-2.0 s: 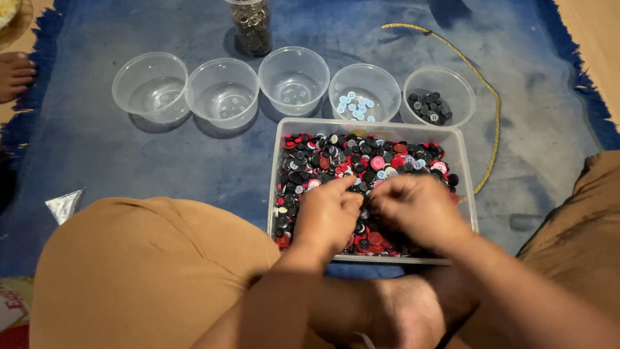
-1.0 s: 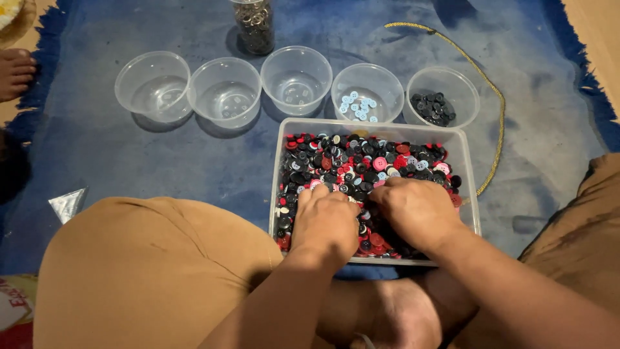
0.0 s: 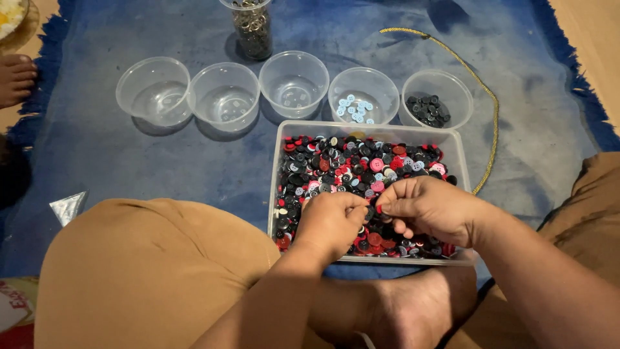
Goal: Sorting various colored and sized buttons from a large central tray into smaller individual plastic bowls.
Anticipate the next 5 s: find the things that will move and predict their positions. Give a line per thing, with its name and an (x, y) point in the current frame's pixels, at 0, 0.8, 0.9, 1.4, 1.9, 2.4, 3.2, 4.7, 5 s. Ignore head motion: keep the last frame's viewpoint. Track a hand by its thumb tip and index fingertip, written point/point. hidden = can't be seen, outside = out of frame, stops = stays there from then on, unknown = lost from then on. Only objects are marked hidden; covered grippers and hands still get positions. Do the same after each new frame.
small black button: (374, 207) (372, 209) (380, 201) (365, 202) (367, 202) (417, 151) hidden hidden hidden
small black button: hidden hidden hidden hidden hidden hidden hidden (386, 210) (436, 130)
left hand: (359, 212)/(365, 211) (354, 208)/(358, 206) (347, 204)/(349, 201) (357, 207)/(363, 206) (356, 209)/(364, 206) (359, 214)/(360, 208) (351, 216)/(354, 207) (380, 224)/(379, 217) (371, 231)/(368, 220)
right hand: (384, 208)/(384, 211) (380, 209)/(379, 209) (385, 201)/(385, 202) (369, 206)/(367, 204) (367, 212)/(368, 202) (421, 156)/(424, 154) (455, 122)/(452, 119) (395, 212)/(392, 207) (442, 130)/(440, 132)

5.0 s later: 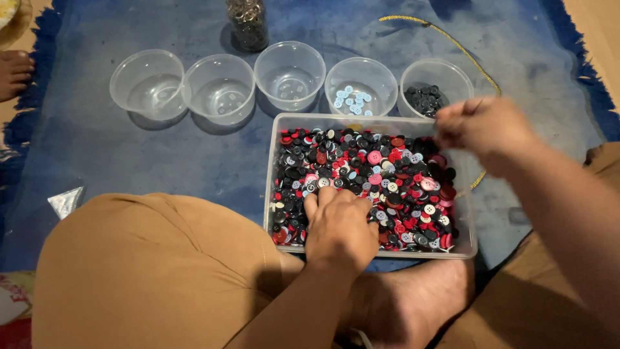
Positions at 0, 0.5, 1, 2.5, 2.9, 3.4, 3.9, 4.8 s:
small black button: hidden hidden hidden hidden hidden (391, 216) (377, 214) hidden
left hand: (371, 224)/(367, 214) (372, 223)/(375, 210) (368, 215)/(370, 219) (381, 234)/(379, 224) (371, 222)/(375, 223) (368, 215)/(371, 201) (366, 214)/(370, 196) (376, 221)/(374, 197)
right hand: (443, 120)/(441, 122) (447, 109)/(442, 101) (390, 221)/(389, 218) (461, 112)/(462, 109) (416, 216)/(411, 205) (398, 217)/(389, 213) (382, 214)/(375, 210) (469, 92)/(467, 91)

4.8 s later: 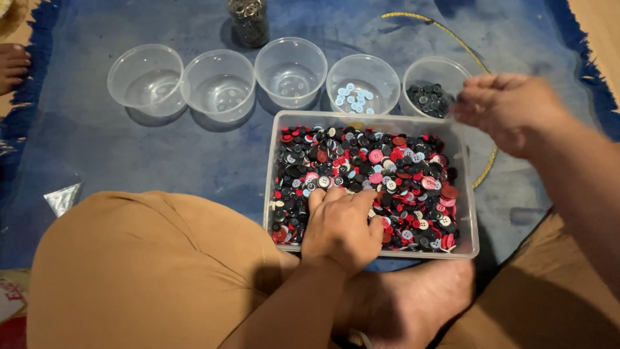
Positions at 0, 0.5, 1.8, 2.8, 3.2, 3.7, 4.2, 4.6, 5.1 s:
small black button: hidden hidden (379, 207) (464, 90) hidden hidden hidden hidden hidden
small black button: hidden hidden hidden hidden hidden hidden (387, 215) (399, 199) (451, 118)
left hand: (376, 220)/(374, 196) (374, 216)/(374, 204) (375, 208)/(370, 213) (381, 209)/(369, 205) (378, 209)/(371, 204) (365, 218)/(374, 217) (363, 216)/(365, 204) (366, 220)/(370, 218) (370, 204)/(364, 216)
right hand: (472, 90)/(469, 89) (433, 208)/(420, 192) (385, 213)/(378, 206) (464, 99)/(463, 96) (462, 80)/(461, 79) (400, 229)/(396, 220) (393, 222)/(395, 221) (407, 207)/(404, 205) (461, 109)/(455, 112)

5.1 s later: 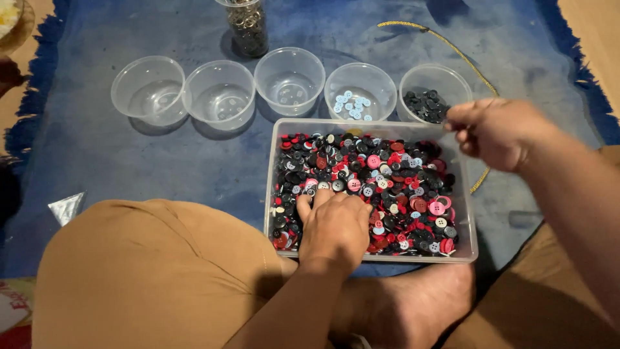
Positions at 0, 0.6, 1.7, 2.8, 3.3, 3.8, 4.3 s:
small black button: hidden hidden (368, 208) (445, 119) hidden hidden hidden
left hand: (368, 206)/(362, 219) (367, 207)/(365, 219) (362, 214)/(364, 211) (354, 218)/(356, 217) (360, 226)/(362, 219) (361, 221)/(362, 215) (367, 209)/(365, 216)
right hand: (456, 113)/(451, 115) (436, 149)/(423, 144) (373, 220)/(371, 212) (452, 118)/(447, 120) (464, 108)/(459, 100) (418, 204)/(403, 197) (383, 215)/(368, 213)

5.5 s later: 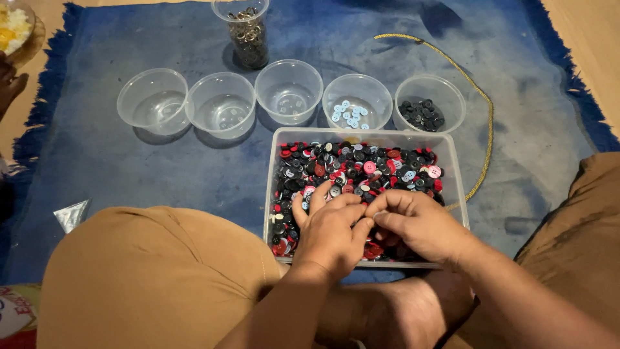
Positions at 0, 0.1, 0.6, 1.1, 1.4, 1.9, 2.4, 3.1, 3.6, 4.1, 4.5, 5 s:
dark gray button: (372, 216) (369, 214) (375, 218) (381, 229) (376, 222) (390, 120) hidden hidden hidden hidden hidden hidden
left hand: (370, 220)/(367, 213) (367, 220)/(364, 211) (371, 220)/(367, 226) (364, 221)/(367, 228) (366, 221)/(367, 228) (367, 226)/(366, 232) (358, 213)/(361, 224) (361, 227)/(355, 208) (358, 225)/(356, 223) (355, 215)/(357, 212) (368, 220)/(367, 222) (356, 216)/(357, 219)
right hand: (381, 223)/(370, 223) (378, 220)/(368, 219) (377, 227)/(370, 220) (390, 224)/(375, 220) (382, 220)/(375, 220) (391, 117)/(390, 124) (363, 222)/(363, 210) (457, 106)/(453, 89) (378, 222)/(366, 205) (383, 219)/(374, 210) (376, 230)/(370, 223) (366, 211)/(357, 211)

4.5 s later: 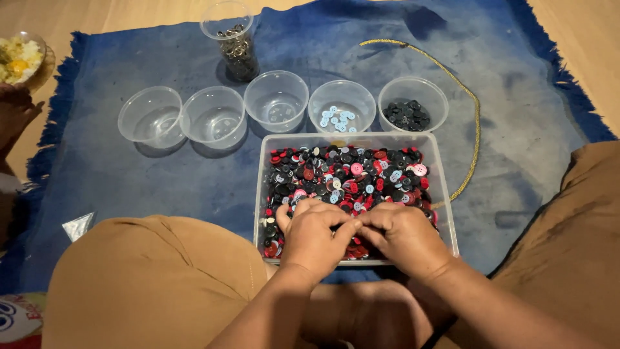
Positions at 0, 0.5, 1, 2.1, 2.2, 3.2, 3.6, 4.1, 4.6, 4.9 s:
small gray button: (355, 219) (347, 220) (343, 222) hidden hidden hidden (269, 125) stops
left hand: (353, 221)/(353, 223) (342, 218)/(345, 221) (341, 220)/(344, 219) (318, 183)/(318, 190) (303, 160)/(306, 168) (306, 150)/(296, 136) (325, 193)/(325, 184) (340, 214)/(342, 212) (328, 237)/(334, 228) (335, 240)/(335, 231)
right hand: (362, 231)/(356, 224) (351, 213)/(344, 214) (350, 221)/(346, 215) (379, 223)/(366, 220) (377, 223)/(366, 220) (372, 225)/(366, 217) (371, 231)/(367, 223) (374, 212)/(367, 210) (357, 235)/(348, 235) (353, 238)/(346, 238)

